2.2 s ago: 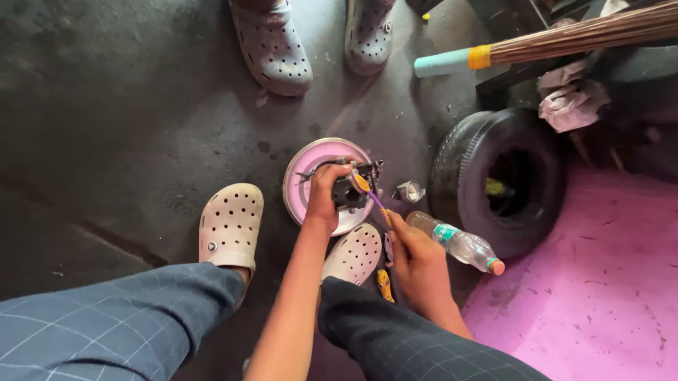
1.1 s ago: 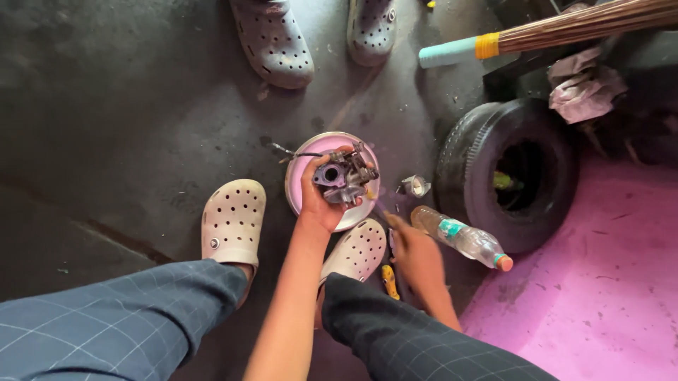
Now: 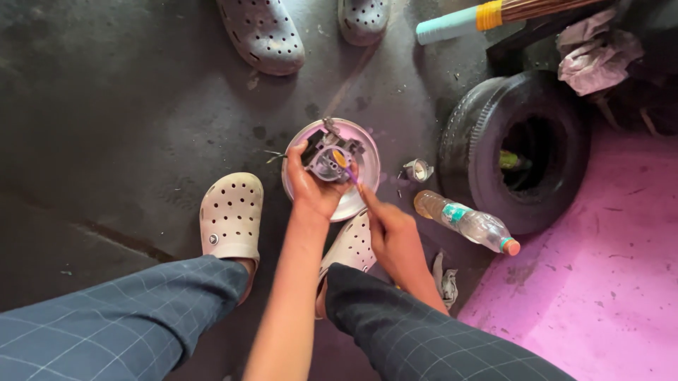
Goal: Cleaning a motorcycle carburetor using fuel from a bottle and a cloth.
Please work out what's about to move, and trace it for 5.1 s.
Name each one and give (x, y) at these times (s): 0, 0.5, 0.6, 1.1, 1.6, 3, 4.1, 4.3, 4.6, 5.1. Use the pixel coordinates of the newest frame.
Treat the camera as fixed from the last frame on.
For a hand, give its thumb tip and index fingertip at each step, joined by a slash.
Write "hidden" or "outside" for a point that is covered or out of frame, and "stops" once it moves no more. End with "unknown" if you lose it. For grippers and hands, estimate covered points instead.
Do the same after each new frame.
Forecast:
metal carburetor: (333, 157) (337, 169) (338, 172) (334, 153) (346, 149) (437, 216) (373, 117) (375, 116) (376, 115) (386, 119)
purple and orange toothbrush: (355, 180) (356, 179) (362, 189) (395, 191) (355, 214) (359, 205) stops
clear plastic fuel bottle with orange cap: (466, 221) (466, 221) (466, 221) (466, 221) (466, 221) hidden outside outside outside outside
left hand: (301, 142)/(326, 134) (313, 155)/(345, 153) (310, 157)/(336, 152) (348, 160)/(332, 137) (350, 172)/(334, 113) (466, 233)/(443, 167) (376, 105)/(362, 95) (378, 105)/(360, 92) (382, 106)/(369, 93) (381, 102)/(389, 100)
right hand: (373, 216)/(367, 188) (372, 227)/(367, 193) (374, 223)/(370, 190) (399, 221)/(404, 197) (374, 220)/(378, 201) unknown

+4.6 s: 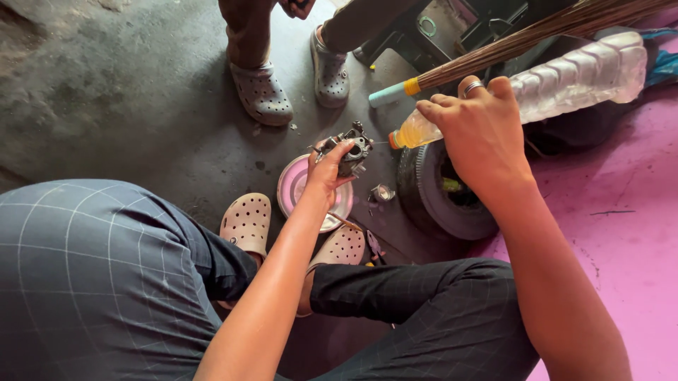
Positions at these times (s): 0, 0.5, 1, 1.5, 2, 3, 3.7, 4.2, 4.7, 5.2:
metal carburetor: (347, 150) (354, 153) (352, 152) (357, 148) (358, 147) stops
clear plastic fuel bottle with orange cap: (524, 96) (522, 101) (551, 103) (543, 104) (535, 105) (524, 103) (524, 104) (526, 105) (521, 106) (517, 106)
left hand: (350, 142)/(342, 139) (349, 141)/(354, 143) (332, 133)/(350, 141) (330, 130)/(357, 139) (333, 129)/(358, 136) (340, 131)/(364, 139) stops
right hand: (446, 118)/(426, 104) (442, 128)/(419, 112) (461, 134)/(437, 112) (452, 123)/(433, 113) (447, 123)/(428, 113) (442, 122)/(424, 114) (442, 125)/(424, 117) (450, 131)/(428, 119) (441, 130)/(424, 121) (439, 129)/(423, 120)

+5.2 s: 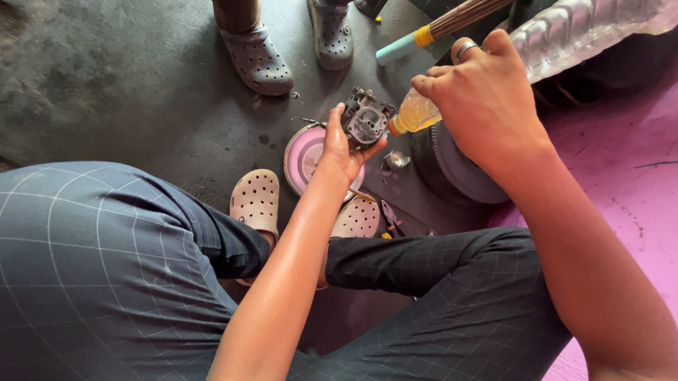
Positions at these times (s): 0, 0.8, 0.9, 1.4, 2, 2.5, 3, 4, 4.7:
metal carburetor: (366, 119) (364, 117) (363, 115) (360, 106) (356, 112) (354, 114) (343, 112) (336, 115) (336, 115)
clear plastic fuel bottle with orange cap: (537, 53) (538, 54) (542, 55) (556, 60) (566, 64) (563, 66) (572, 65) (577, 81) (580, 88)
left hand: (339, 102)/(366, 109) (337, 100)/(367, 108) (336, 98)/(366, 107) (328, 87)/(360, 93) (330, 103)/(374, 98) (324, 109)/(368, 98) (323, 111)/(356, 99) (331, 112)/(366, 99) (329, 116)/(349, 105)
right hand: (446, 91)/(427, 81) (447, 92)/(427, 83) (449, 92)/(429, 85) (461, 98)/(438, 78) (465, 95)/(443, 71) (459, 99)/(437, 80) (471, 94)/(449, 73) (455, 102)/(446, 88) (463, 99)/(460, 93)

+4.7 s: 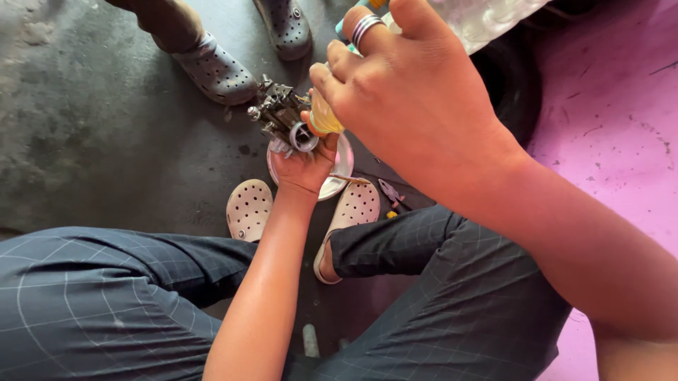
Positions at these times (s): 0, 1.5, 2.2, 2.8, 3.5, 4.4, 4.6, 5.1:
metal carburetor: (285, 116) (297, 85) (307, 86) (315, 92) (311, 90) (324, 96) (326, 91) (317, 84)
clear plastic fuel bottle with orange cap: (466, 26) outside outside outside outside outside outside outside
left hand: (279, 120)/(293, 103) (327, 114)/(280, 64) (321, 122)/(301, 59) (319, 127)/(315, 65) (324, 111)/(304, 60) (348, 122)/(315, 83) (346, 120)/(306, 93) (332, 111)/(297, 87)
right hand: (350, 76)/(348, 70) (415, 23)/outside (450, 19)/outside (415, 14)/outside (436, 25)/(408, 0) (464, 26)/(424, 7) (474, 24)/(428, 1) (489, 20)/(443, 4)

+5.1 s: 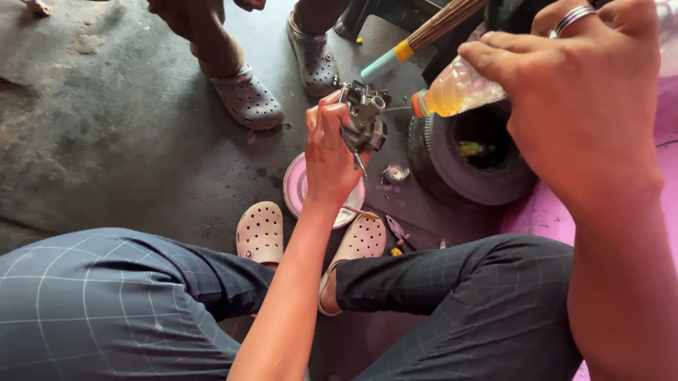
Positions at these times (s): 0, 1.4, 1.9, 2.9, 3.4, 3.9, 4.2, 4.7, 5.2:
metal carburetor: (361, 117) (352, 113) (347, 121) (358, 131) (345, 127) (348, 134) (350, 133) (353, 129) (348, 133)
clear plastic fuel bottle with orange cap: (593, 51) (558, 64) (553, 60) (588, 57) (579, 66) (576, 61) (567, 62) (563, 65) (551, 65)
left hand: (369, 143)/(345, 118) (372, 135)/(326, 114) (361, 143)/(326, 111) (340, 155)/(340, 119) (308, 123)/(347, 129) (314, 125)/(350, 124) (318, 123)/(352, 129) (324, 115)/(357, 128) (318, 120)/(353, 134)
right hand: (533, 86)/(493, 68) (463, 93)/(438, 72) (450, 89)/(436, 70) (528, 97)/(489, 75) (500, 95)/(466, 75) (511, 98)/(476, 77) (501, 104)/(466, 78) (501, 100)/(466, 81) (467, 91)/(447, 77)

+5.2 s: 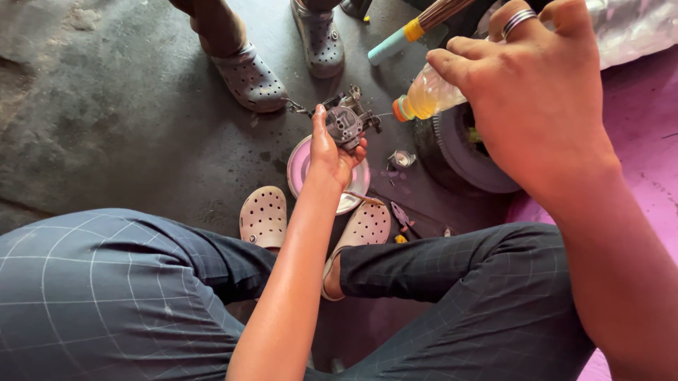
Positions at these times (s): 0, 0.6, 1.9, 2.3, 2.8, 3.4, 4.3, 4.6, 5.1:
metal carburetor: (347, 120) (348, 121) (361, 124) (363, 125) (368, 128) (357, 124) (328, 113) (323, 111) (318, 103)
clear plastic fuel bottle with orange cap: (567, 44) (555, 43) (509, 50) (505, 48) (506, 46) (507, 51) (514, 43) (501, 46) (502, 39)
left hand: (317, 105)/(352, 121) (320, 105)/(335, 118) (339, 108)/(346, 121) (342, 109)/(349, 123) (348, 109)/(352, 124) (334, 107)/(346, 122) (288, 113)/(347, 114) (289, 121)/(338, 109) (315, 112)/(331, 102)
right hand: (475, 72)/(454, 57) (471, 77)/(445, 63) (420, 90)/(415, 90) (417, 91)/(413, 91) (418, 87)/(414, 87) (420, 94)/(408, 89) (412, 86)/(400, 78) (399, 91)/(389, 83) (391, 83)/(380, 67)

